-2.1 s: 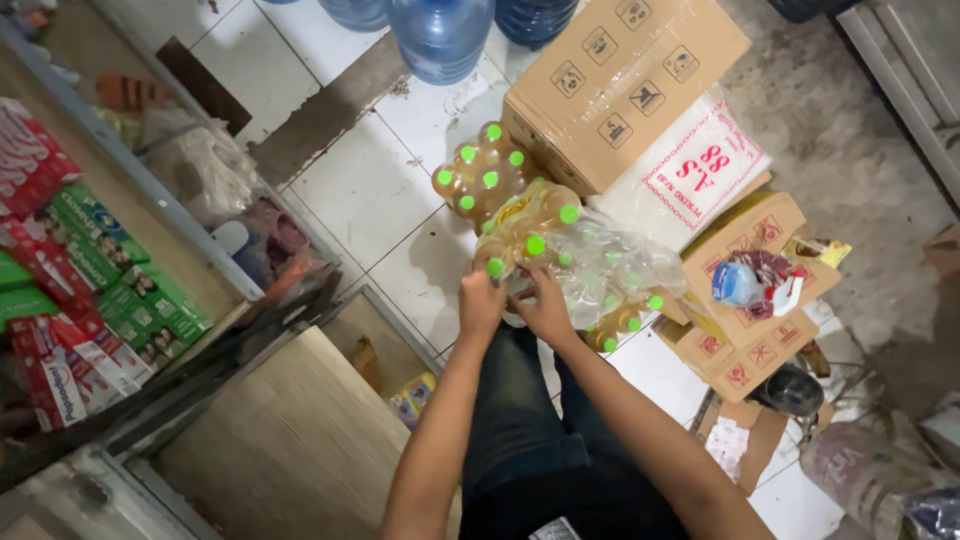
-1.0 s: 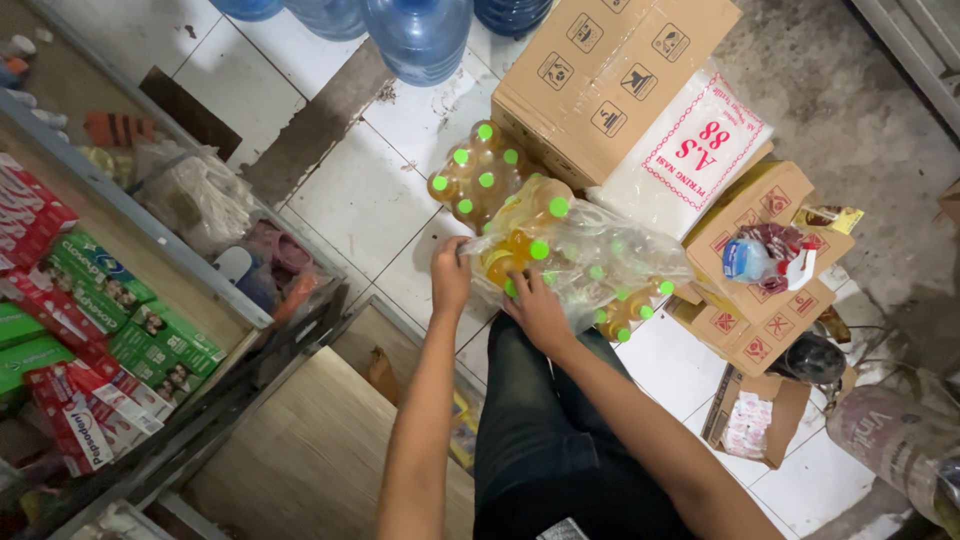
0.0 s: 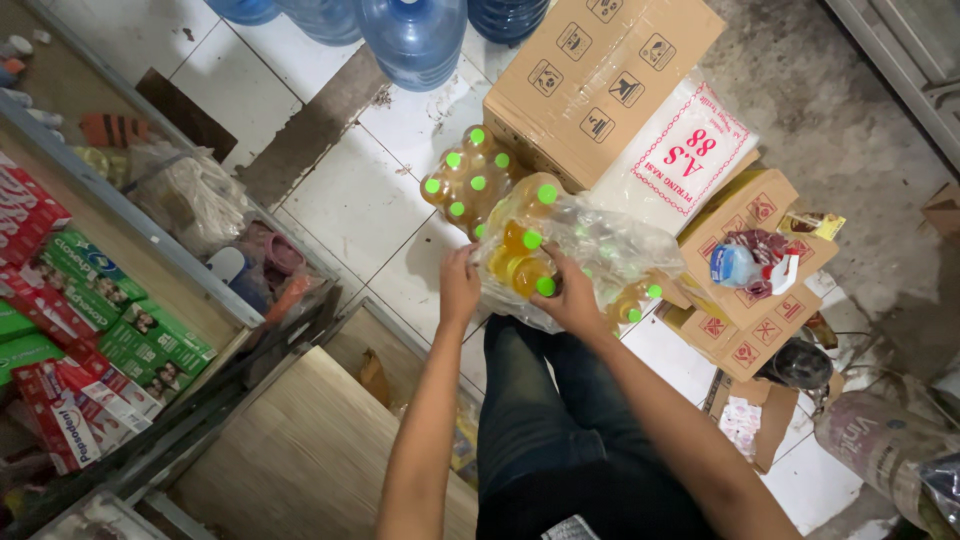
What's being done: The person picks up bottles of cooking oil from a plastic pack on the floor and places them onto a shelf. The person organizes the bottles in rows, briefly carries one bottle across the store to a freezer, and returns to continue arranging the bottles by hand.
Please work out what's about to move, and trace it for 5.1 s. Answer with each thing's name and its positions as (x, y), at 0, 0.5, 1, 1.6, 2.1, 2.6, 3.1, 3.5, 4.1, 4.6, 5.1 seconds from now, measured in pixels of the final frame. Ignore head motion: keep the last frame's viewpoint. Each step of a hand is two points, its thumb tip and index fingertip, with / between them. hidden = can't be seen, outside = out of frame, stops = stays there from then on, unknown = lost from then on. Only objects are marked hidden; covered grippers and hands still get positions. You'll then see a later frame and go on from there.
Rizki cooking oil bottle with green cap: (528, 274) (544, 267) (584, 253) (612, 256) (638, 277) (495, 281) (466, 313) (490, 299) (482, 334) (462, 372) (438, 499)
Rizki cooking oil bottle with green cap: hidden hidden hidden hidden hidden (542, 273) (542, 273) (546, 266) (556, 268) (643, 333) (564, 474)
clear plastic pack wrap: (573, 251) (574, 248) (564, 242) (567, 243) (555, 239) (546, 248) stops
left hand: (469, 267)/(477, 244) (504, 271)/(517, 250) (523, 258)/(531, 239) (541, 284)/(539, 258) (612, 320)/(605, 235) (532, 295)/(498, 260) (500, 315)/(463, 288) (520, 313)/(478, 284) (515, 340)/(472, 311) (500, 375)/(452, 343) (485, 509)/(411, 455)
right hand: (533, 299)/(544, 244) (560, 275)/(566, 253) (600, 272)/(611, 256) (623, 271)/(640, 257) (652, 297)/(665, 265) (609, 243)/(607, 244) (534, 284)/(542, 242) (539, 291)/(561, 244) (564, 290)/(574, 268) (650, 320)/(678, 294) (647, 314)/(598, 323)

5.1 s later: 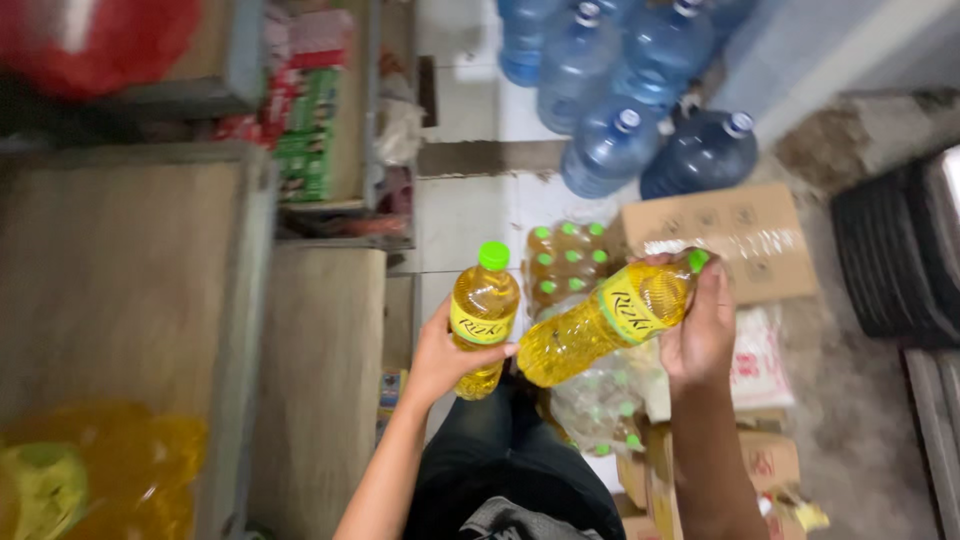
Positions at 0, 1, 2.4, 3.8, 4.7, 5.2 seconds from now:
Rizki cooking oil bottle with green cap: (483, 322) (292, 308) (355, 338) outside outside outside
Rizki cooking oil bottle with green cap: (612, 320) (386, 321) (414, 340) (80, 484) outside outside
left hand: (512, 347)/(486, 287) (319, 322)/(319, 298) (382, 333)/(372, 310) outside outside/(173, 538) outside
right hand: (717, 267)/(683, 260) (451, 222)/(419, 242) (424, 296)/(418, 275) (202, 435)/(133, 371) (54, 416)/outside (90, 459)/outside

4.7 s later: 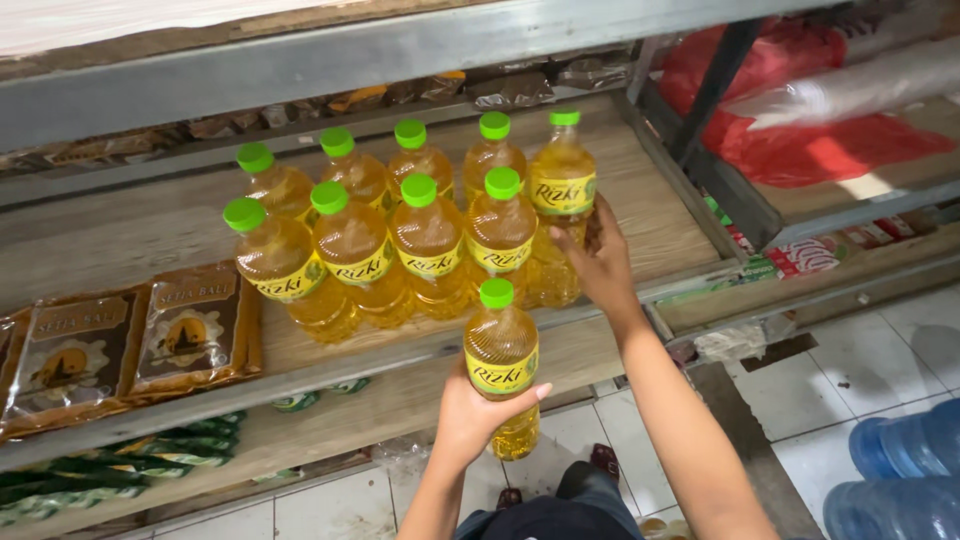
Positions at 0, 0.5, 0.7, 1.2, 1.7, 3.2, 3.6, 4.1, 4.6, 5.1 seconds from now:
Rizki cooking oil bottle with green cap: (502, 368) (499, 358) (505, 357) (514, 353) (597, 313) (556, 222) (557, 226) (564, 214) (539, 219) (539, 219)
Rizki cooking oil bottle with green cap: (561, 207) (557, 217) (555, 211) (532, 145) stops
left hand: (544, 393)/(516, 347) (540, 379)/(508, 329) (545, 376)/(516, 330) (558, 380)/(521, 319) (636, 367)/(597, 293) (483, 275)/(505, 223) (486, 274)/(505, 222) (475, 288)/(453, 246) (326, 313)/(233, 284) (322, 309)/(258, 282)
right hand: (554, 232)/(580, 185) (535, 265)/(578, 209) (535, 261)/(567, 214) (584, 283)/(591, 248) (574, 382)/(596, 341) (536, 264)/(558, 229) (537, 268)/(561, 224) (542, 263)/(567, 229) (465, 322)/(487, 287) (411, 335)/(414, 301)

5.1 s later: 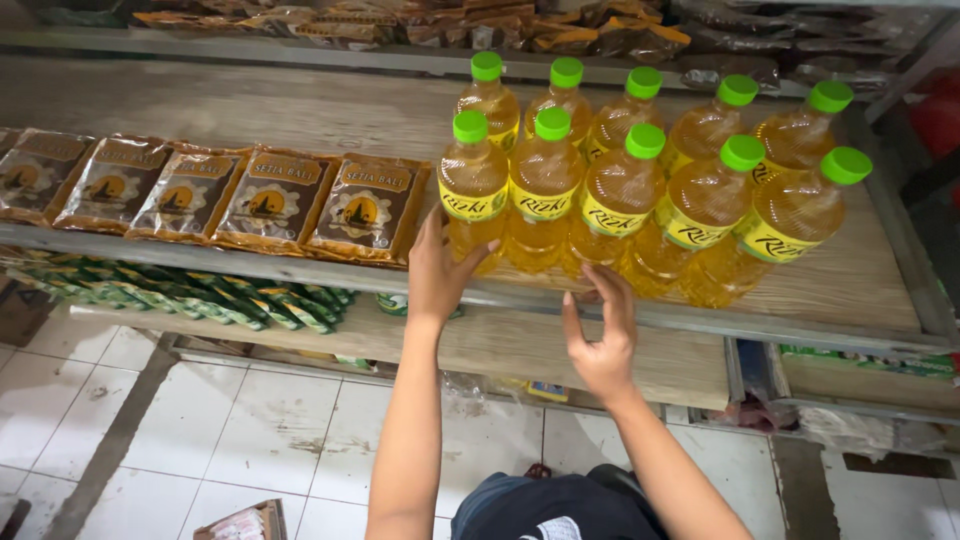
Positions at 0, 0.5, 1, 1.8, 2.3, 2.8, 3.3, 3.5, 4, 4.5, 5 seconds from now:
left hand: (495, 242)/(452, 196) (494, 243)/(446, 198) (494, 243)/(446, 201) (492, 245)/(445, 204) (494, 243)/(448, 200) (473, 284)/(428, 239) (349, 478)/(302, 479) (365, 512)/(317, 532) outside outside outside
right hand: (569, 298)/(589, 267) (533, 247)/(577, 187) (509, 217)/(580, 129) (516, 246)/(583, 173) (524, 238)/(584, 178) (490, 299)/(514, 250) (374, 491)/(326, 453) (382, 528)/(328, 505) outside outside outside

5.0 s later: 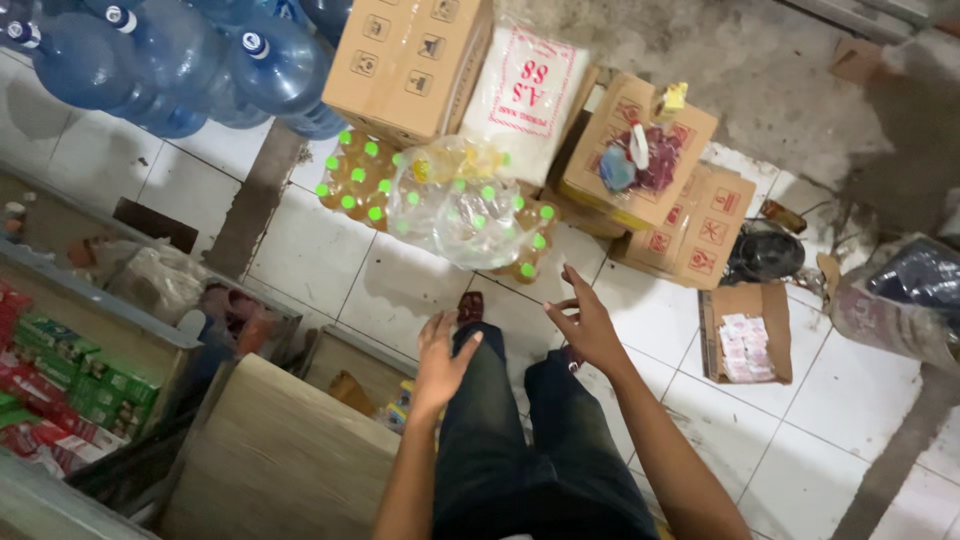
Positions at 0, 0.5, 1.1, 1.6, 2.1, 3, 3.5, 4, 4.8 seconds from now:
cooking oil bottle with yellow-green label: (458, 164) (458, 164) (458, 164) (512, 167) (525, 172) (719, 412) outside outside outside
clear plastic pack wrap: (458, 202) (458, 202) (503, 226) (516, 215) (525, 227) (539, 303) (677, 390) (869, 433) outside
left hand: (479, 337)/(455, 310) (508, 239)/(516, 222) (485, 211)/(490, 177) (504, 220)/(496, 174) (506, 220)/(490, 177) (527, 275)/(547, 248) (702, 425)/(746, 428) (946, 515)/outside outside
right hand: (548, 307)/(569, 264) (525, 240)/(539, 215) (530, 228)/(545, 205) (534, 202)/(534, 194) (540, 233)/(548, 202) (622, 428)/(674, 420) outside outside outside

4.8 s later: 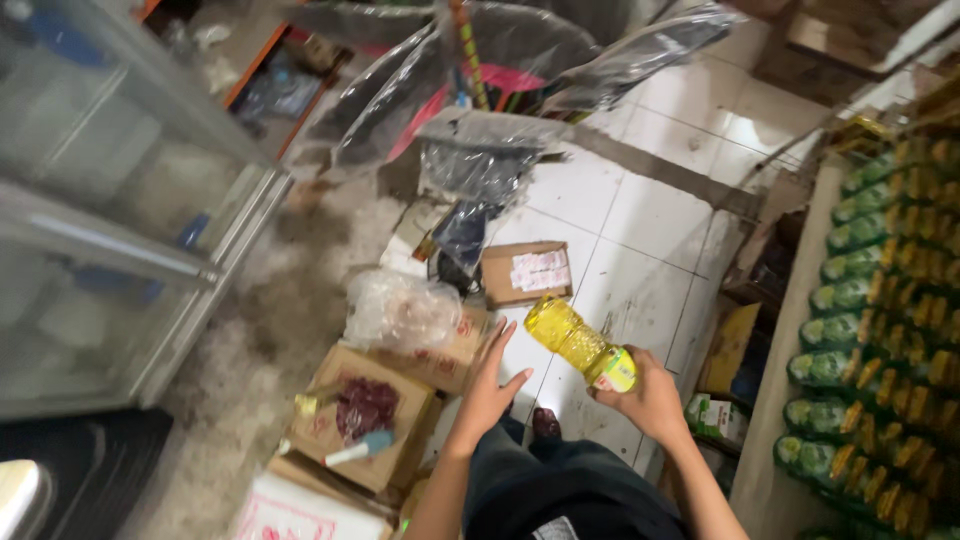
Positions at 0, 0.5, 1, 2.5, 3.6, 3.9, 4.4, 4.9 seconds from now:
cooking oil bottle with yellow-green label: (581, 347) (563, 317) (579, 199) (786, 112) (654, 128) (620, 138) (566, 135) (563, 120)
left hand: (529, 374)/(512, 325) (539, 341)/(553, 280) (583, 245)/(583, 228) (785, 134)/(760, 140) (653, 149)/(608, 116) (623, 163)/(590, 125) (568, 178)/(520, 143) (570, 166)/(519, 110)
right hand: (594, 394)/(622, 350) (586, 361)/(582, 290) (715, 195)/(747, 155) (767, 129)/(772, 123) (640, 137)/(633, 126) (612, 139)/(604, 124) (555, 153)/(547, 107) (555, 147)/(544, 86)

